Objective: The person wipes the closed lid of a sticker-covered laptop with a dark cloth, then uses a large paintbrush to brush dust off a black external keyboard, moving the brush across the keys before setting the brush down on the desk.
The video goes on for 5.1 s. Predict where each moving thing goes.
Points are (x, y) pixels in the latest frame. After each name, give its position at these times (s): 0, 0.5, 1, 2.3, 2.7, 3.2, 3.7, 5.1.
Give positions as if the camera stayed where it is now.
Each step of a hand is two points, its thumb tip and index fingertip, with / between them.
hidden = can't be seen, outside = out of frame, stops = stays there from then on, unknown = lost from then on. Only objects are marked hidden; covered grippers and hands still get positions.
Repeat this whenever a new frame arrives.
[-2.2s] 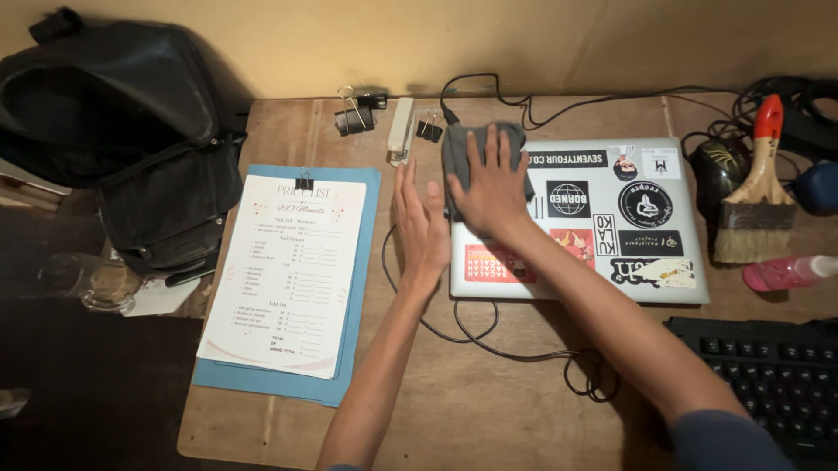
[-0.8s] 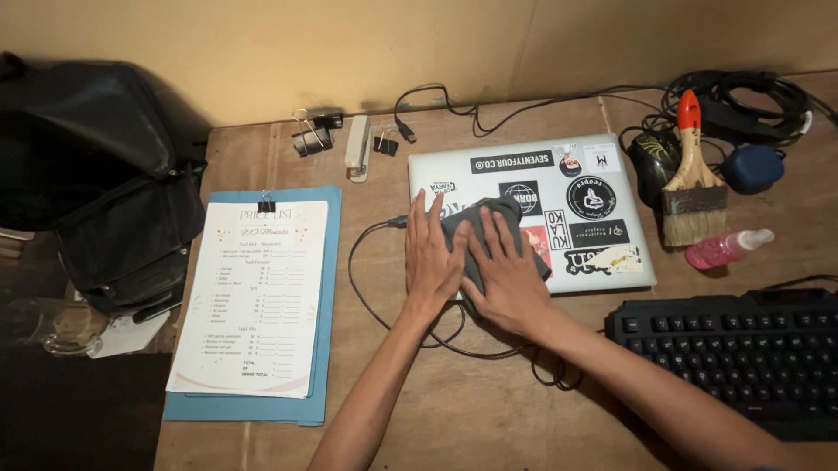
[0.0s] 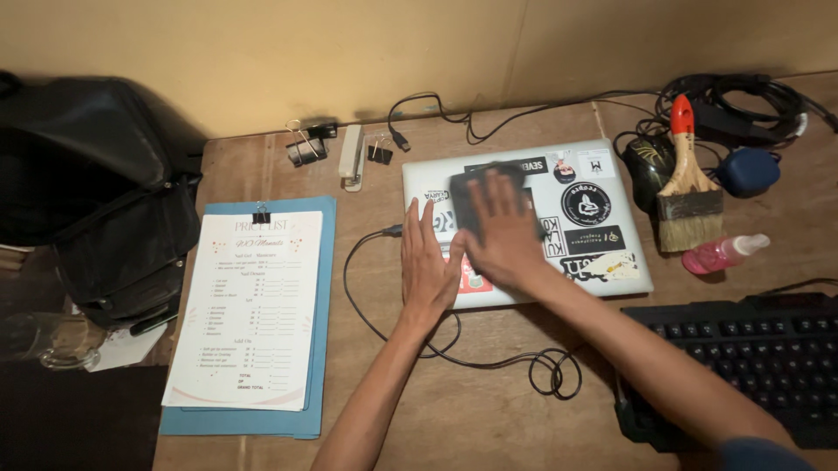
dark grey cloth: (492, 209) (531, 176) (491, 183) (605, 221) (577, 169) (523, 220) (507, 186) (588, 192)
right hand: (461, 230)/(476, 178) (502, 183)/(523, 140) (463, 200)/(476, 154) (564, 224)/(606, 185) (538, 168)/(569, 130) (490, 238)/(513, 187) (472, 203)/(493, 155) (545, 200)/(582, 159)

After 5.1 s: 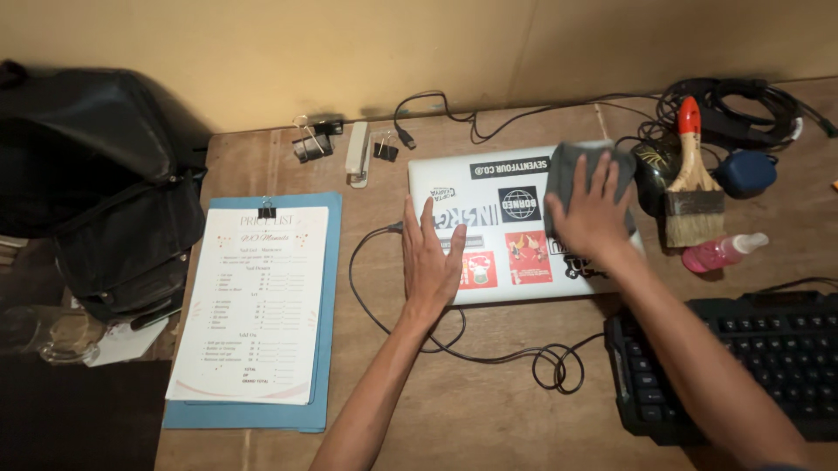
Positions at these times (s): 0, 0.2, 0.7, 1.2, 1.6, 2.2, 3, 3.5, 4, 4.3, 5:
dark grey cloth: (592, 190) (576, 237) (601, 190) (612, 238) (584, 168) (589, 174) (587, 168) (590, 163) (576, 173) (586, 164) (510, 185)
right hand: (550, 198)/(587, 157) (535, 254)/(569, 207) (561, 200)/(596, 157) (566, 249)/(608, 204) (543, 172)/(580, 132) (547, 181)/(586, 140) (538, 172)/(581, 132) (545, 168)/(587, 132) (540, 174)/(568, 136) (547, 168)/(583, 132) (474, 197)/(496, 151)

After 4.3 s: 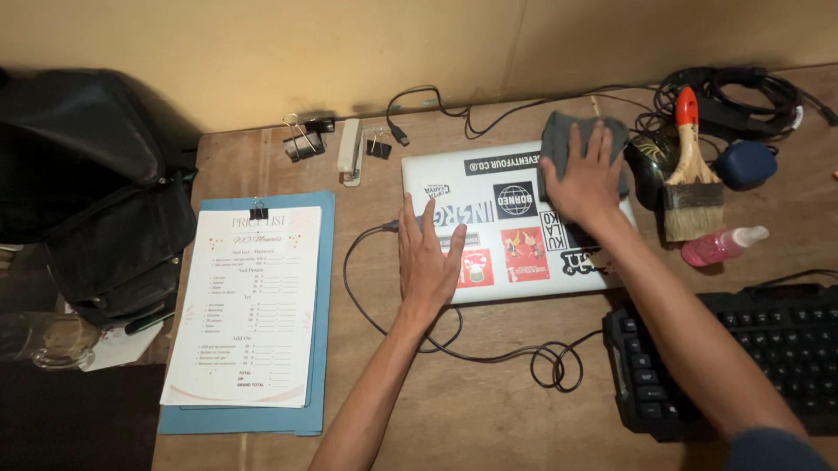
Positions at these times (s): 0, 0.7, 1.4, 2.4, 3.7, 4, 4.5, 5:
dark grey cloth: (583, 158) (506, 181) (492, 229) (592, 183) (479, 247) (493, 248) (622, 204) (627, 223)
left hand: (463, 229)/(429, 202) (462, 228)/(428, 199) (461, 227)/(428, 198) (460, 227)/(428, 200) (440, 222)/(418, 196) (446, 224)/(419, 196) (454, 224)/(423, 198) (482, 243)/(447, 199)
right hand: (543, 163)/(579, 125) (470, 194)/(491, 146) (460, 253)/(473, 197) (553, 194)/(588, 152) (448, 279)/(461, 220) (461, 276)/(473, 217) (601, 224)/(619, 183) (591, 274)/(621, 196)

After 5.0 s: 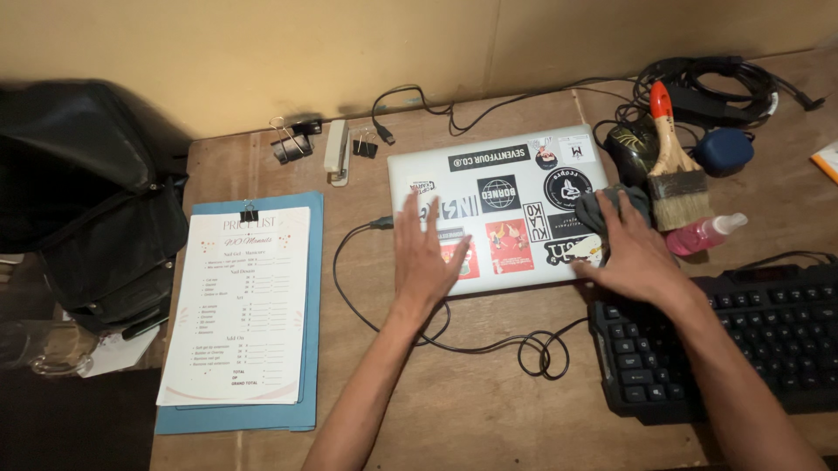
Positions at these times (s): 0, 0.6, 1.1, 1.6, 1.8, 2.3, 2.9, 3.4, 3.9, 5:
dark grey cloth: (613, 216) (610, 215) (605, 202) (596, 177) (595, 171) (595, 182) (812, 160) (778, 185) stops
sticker-covered silver laptop: (505, 213) (506, 210) (503, 198) (495, 170) (495, 165) (497, 162) (498, 154) stops
black keyboard: (733, 343) (733, 343) (733, 343) (733, 343) (733, 343) (733, 343) (733, 343) (743, 321) (732, 333) (546, 329)
left hand: (469, 239)/(434, 196) (498, 295)/(484, 224) (494, 278)/(481, 210) (489, 251)/(478, 185) (489, 244)/(479, 179) (491, 239)/(476, 175) (610, 249)/(602, 190) (647, 271)/(641, 233) (650, 293)/(645, 261) (438, 307)/(428, 281)
right hand: (579, 267)/(605, 189) (579, 289)/(598, 186) (573, 270)/(591, 172) (566, 245)/(586, 151) (566, 238)/(585, 144) (590, 227)/(591, 156) outside outside outside (662, 257)/(687, 241)

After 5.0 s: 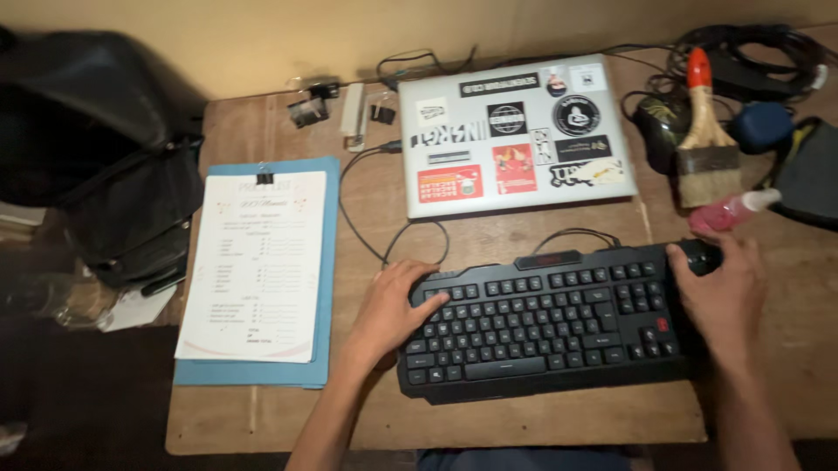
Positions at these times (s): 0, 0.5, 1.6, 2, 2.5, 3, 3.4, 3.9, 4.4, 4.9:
black keyboard: (553, 322) (573, 325) (570, 330) (566, 330) (564, 331) (539, 306) (539, 299) (528, 298) (525, 303) (531, 296)
black keyboard cable: (389, 259) (389, 259) (385, 294) (383, 274) (383, 216) (358, 228) (336, 263) stops
left hand: (441, 294)/(432, 268) (436, 270)/(424, 260) (361, 335)/(367, 306) (374, 299)/(371, 282) (358, 202)/(356, 189) (344, 231)/(338, 190) (426, 239)/(418, 208) (472, 260)/(462, 242) (485, 260)/(473, 241) (499, 261)/(486, 231)
right hand: (674, 247)/(700, 231) (478, 277)/(483, 261) (473, 289)/(479, 280) (472, 290)/(479, 282) (471, 287)/(479, 281) (451, 256)/(463, 251) (453, 250)/(464, 243) (501, 256)/(506, 231) (503, 272)/(506, 235) (508, 262)/(512, 228)

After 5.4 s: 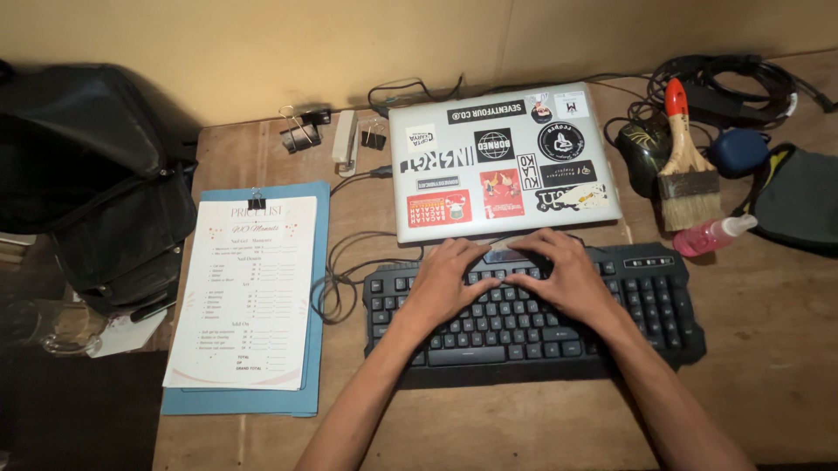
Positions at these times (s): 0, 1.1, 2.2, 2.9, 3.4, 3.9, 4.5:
pink spray bottle: (710, 235) (710, 235) (710, 235) (710, 220) (713, 222) (722, 223) (733, 224)
right hand: (507, 281)/(512, 246) (509, 273)/(513, 240) (735, 210)/(802, 187) (694, 221)/(729, 193) (697, 220)/(731, 194) (673, 189)/(720, 155) (666, 149)/(679, 122)

